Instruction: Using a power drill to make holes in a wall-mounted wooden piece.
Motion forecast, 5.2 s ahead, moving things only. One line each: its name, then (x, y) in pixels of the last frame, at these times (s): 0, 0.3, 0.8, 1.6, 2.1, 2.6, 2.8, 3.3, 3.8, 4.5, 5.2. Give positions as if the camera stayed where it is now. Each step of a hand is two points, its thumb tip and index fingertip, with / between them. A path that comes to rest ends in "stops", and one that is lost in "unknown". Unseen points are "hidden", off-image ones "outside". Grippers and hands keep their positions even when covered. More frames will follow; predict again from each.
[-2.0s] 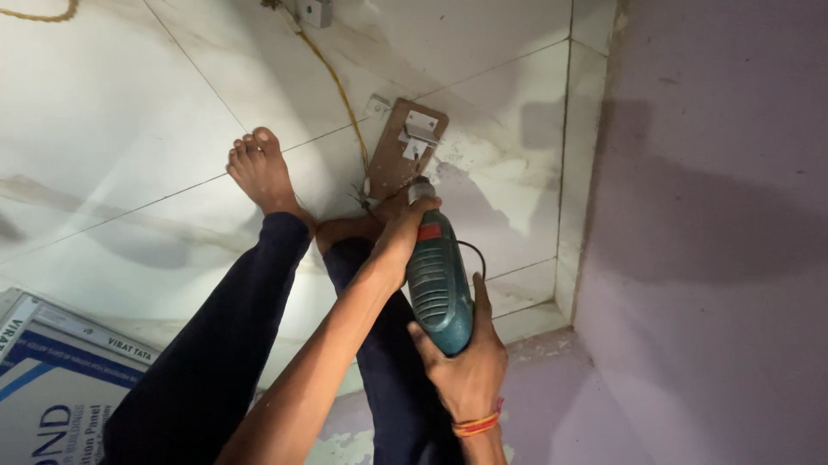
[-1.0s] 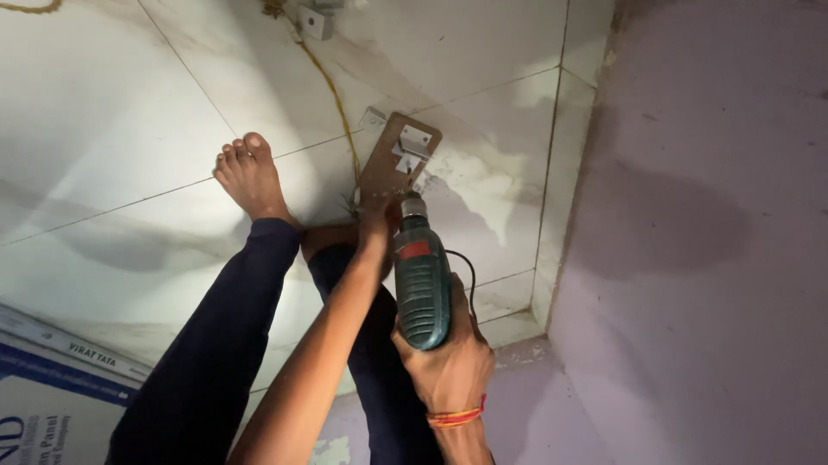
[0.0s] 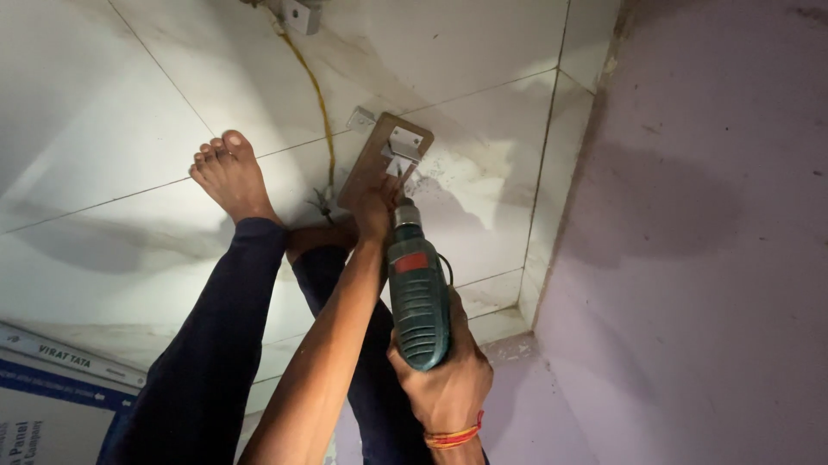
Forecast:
right hand: (395, 336)/(451, 288) (395, 336)/(454, 286) (396, 337)/(452, 282) (399, 338)/(454, 274) (401, 334)/(452, 272) (404, 335)/(452, 266) (405, 337)/(453, 266) (408, 335)/(452, 266) (405, 338)/(452, 269) (403, 336)/(451, 265) (403, 332)/(448, 261)

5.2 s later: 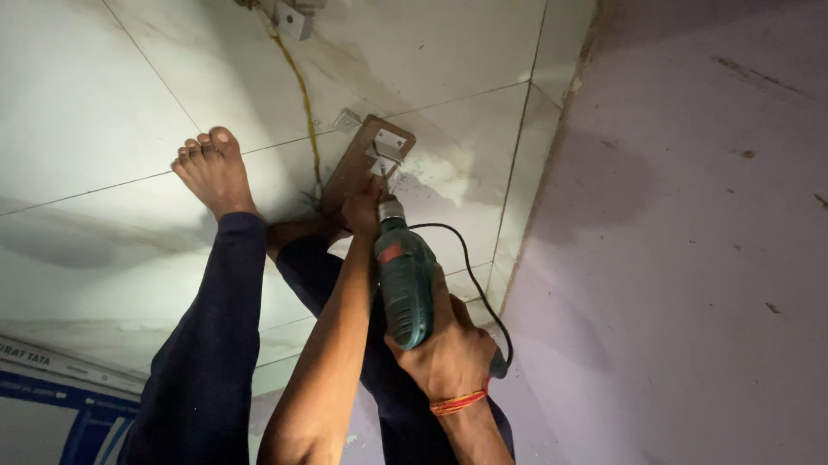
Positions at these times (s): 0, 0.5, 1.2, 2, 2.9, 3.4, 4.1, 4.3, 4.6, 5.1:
teal power drill: (405, 280) (406, 280) (407, 277) (411, 276) (414, 270) (416, 263) (414, 256) stops
left hand: (379, 182)/(373, 178) (379, 178)/(374, 176) (380, 177)/(376, 176) (382, 175)/(378, 181) (389, 179)/(385, 178) (407, 212)/(415, 230) (405, 209)/(413, 220) (403, 209)/(412, 228) (397, 207)/(412, 225) (398, 201)/(410, 220)
right hand: (396, 332)/(441, 263) (395, 331)/(441, 263) (398, 329)/(442, 258) (400, 331)/(445, 257) (409, 320)/(447, 249) (409, 307)/(434, 250) (409, 305)/(431, 248) (413, 306)/(428, 246) (418, 299)/(423, 243) (410, 290)/(429, 260)

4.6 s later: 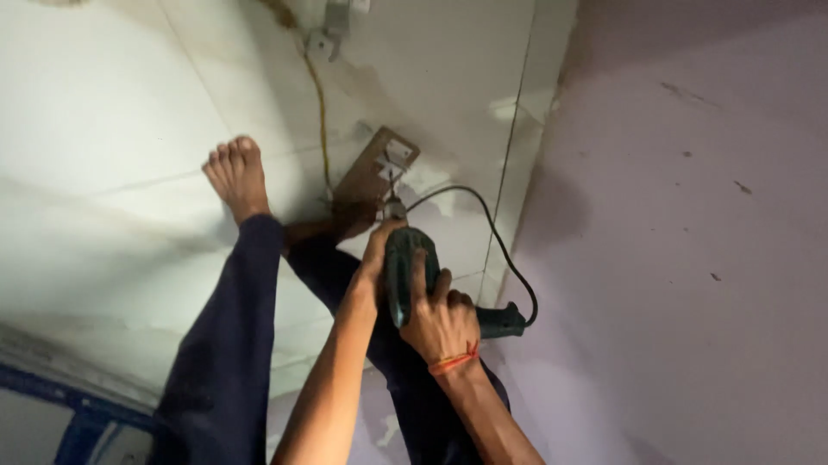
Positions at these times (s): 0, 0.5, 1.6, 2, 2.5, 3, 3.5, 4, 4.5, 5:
teal power drill: (410, 267) (411, 272) (422, 265) (415, 264) (418, 261) (418, 258) (427, 262) stops
left hand: (402, 225)/(414, 242) (402, 220)/(412, 238) (417, 216)/(423, 230) (413, 214)/(418, 231) (413, 210)/(419, 224) (411, 208)/(419, 222) (420, 211)/(429, 225) (417, 210)/(426, 225) stops
right hand: (418, 309)/(427, 256) (409, 301)/(430, 274) (408, 302)/(442, 251) (402, 320)/(440, 249) (426, 290)/(437, 301) (423, 292)/(437, 302) (422, 272)/(439, 307) (422, 280)/(444, 303) (459, 312)/(471, 291) (454, 318)/(464, 299)

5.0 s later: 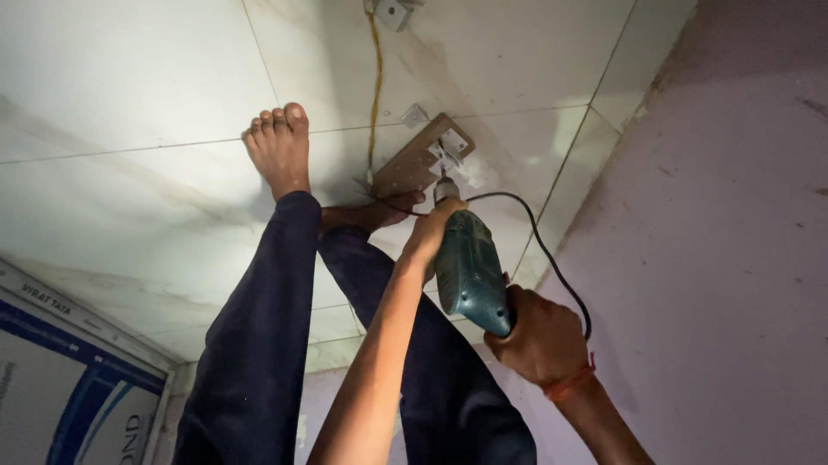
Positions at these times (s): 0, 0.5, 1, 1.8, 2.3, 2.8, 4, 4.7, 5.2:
teal power drill: (468, 265) (462, 261) (462, 264) (461, 276) (460, 287) (474, 276) (503, 268) (478, 258) (490, 256)
small metal angle bracket: (444, 163) (444, 163) (444, 163) (428, 171) (429, 167) (428, 164) (423, 154) (427, 125) (427, 125)
left hand: (460, 202)/(466, 219) (456, 198)/(466, 211) (448, 197)/(460, 211) (420, 182)/(418, 176) (421, 177)/(418, 169) (411, 178)/(415, 169) (417, 177)/(417, 181) (486, 208)/(476, 222) (501, 210)/(465, 212)
right hand: (493, 328)/(505, 308) (486, 319)/(499, 312) (487, 321)/(499, 313) (486, 345)/(496, 334) (480, 359)/(490, 342) (473, 361)/(466, 354) (498, 329)/(485, 299) (459, 322)/(451, 330) (468, 320)/(459, 324)

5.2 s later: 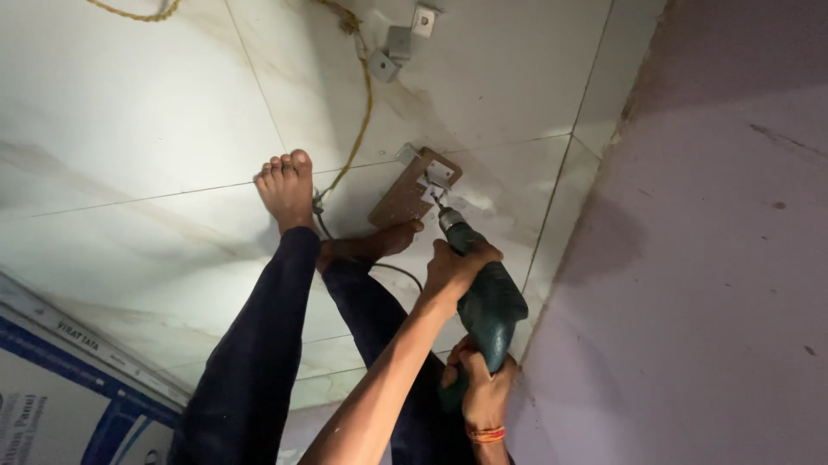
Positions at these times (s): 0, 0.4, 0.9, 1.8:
left hand: (496, 252)/(466, 250) (484, 246)/(466, 245) (488, 246)/(468, 246) (479, 246)/(467, 246)

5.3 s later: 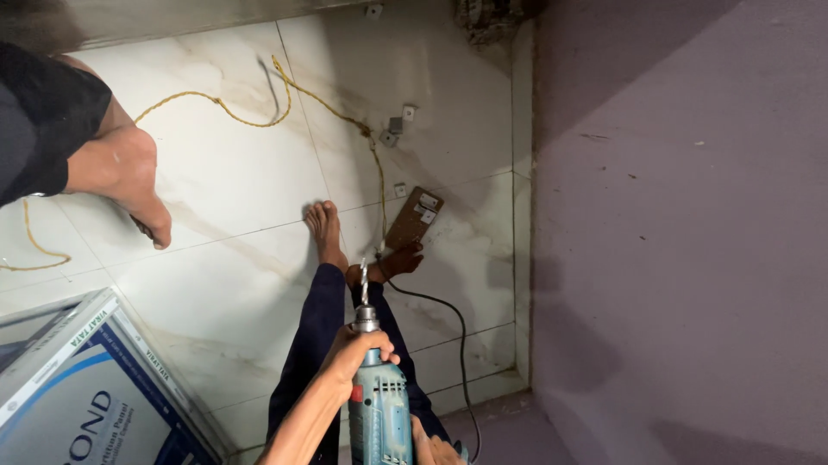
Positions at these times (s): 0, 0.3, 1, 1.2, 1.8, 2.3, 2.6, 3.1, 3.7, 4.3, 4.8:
teal power drill: (379, 403) (367, 398) (271, 220) (242, 220) (240, 225) (230, 199) stops
small metal angle bracket: (427, 216) (427, 216) (427, 216) (427, 216) (426, 222) (400, 178) (417, 124) (396, 130) stops
small metal angle bracket: (400, 190) (400, 190) (400, 190) (400, 190) (400, 190) (391, 178) (399, 129) (390, 148) stops
small metal angle bracket: (374, 10) (374, 10) (374, 10) (374, 10) (374, 10) (374, 10) (374, 10) (374, 10) (294, 10) (376, 113) (412, 105)
left hand: (388, 341)/(383, 348) (369, 336)/(364, 340) (297, 189)/(287, 185) (284, 198)/(276, 189) (288, 212)/(280, 197) (309, 216)/(303, 203) (312, 220)/(307, 207) (311, 206)/(308, 196) (293, 212)/(292, 206) (317, 204)/(316, 195) (330, 219)/(329, 206)
right hand: (416, 435)/(428, 425) (405, 421)/(414, 412) (422, 223)/(426, 225) (426, 226)/(440, 228) (413, 222)/(418, 207) (390, 184)/(392, 174) (393, 128)/(408, 110) (363, 79)/(379, 55) (303, 28)/(294, 1) (394, 111)/(390, 94) (412, 113)/(414, 108)

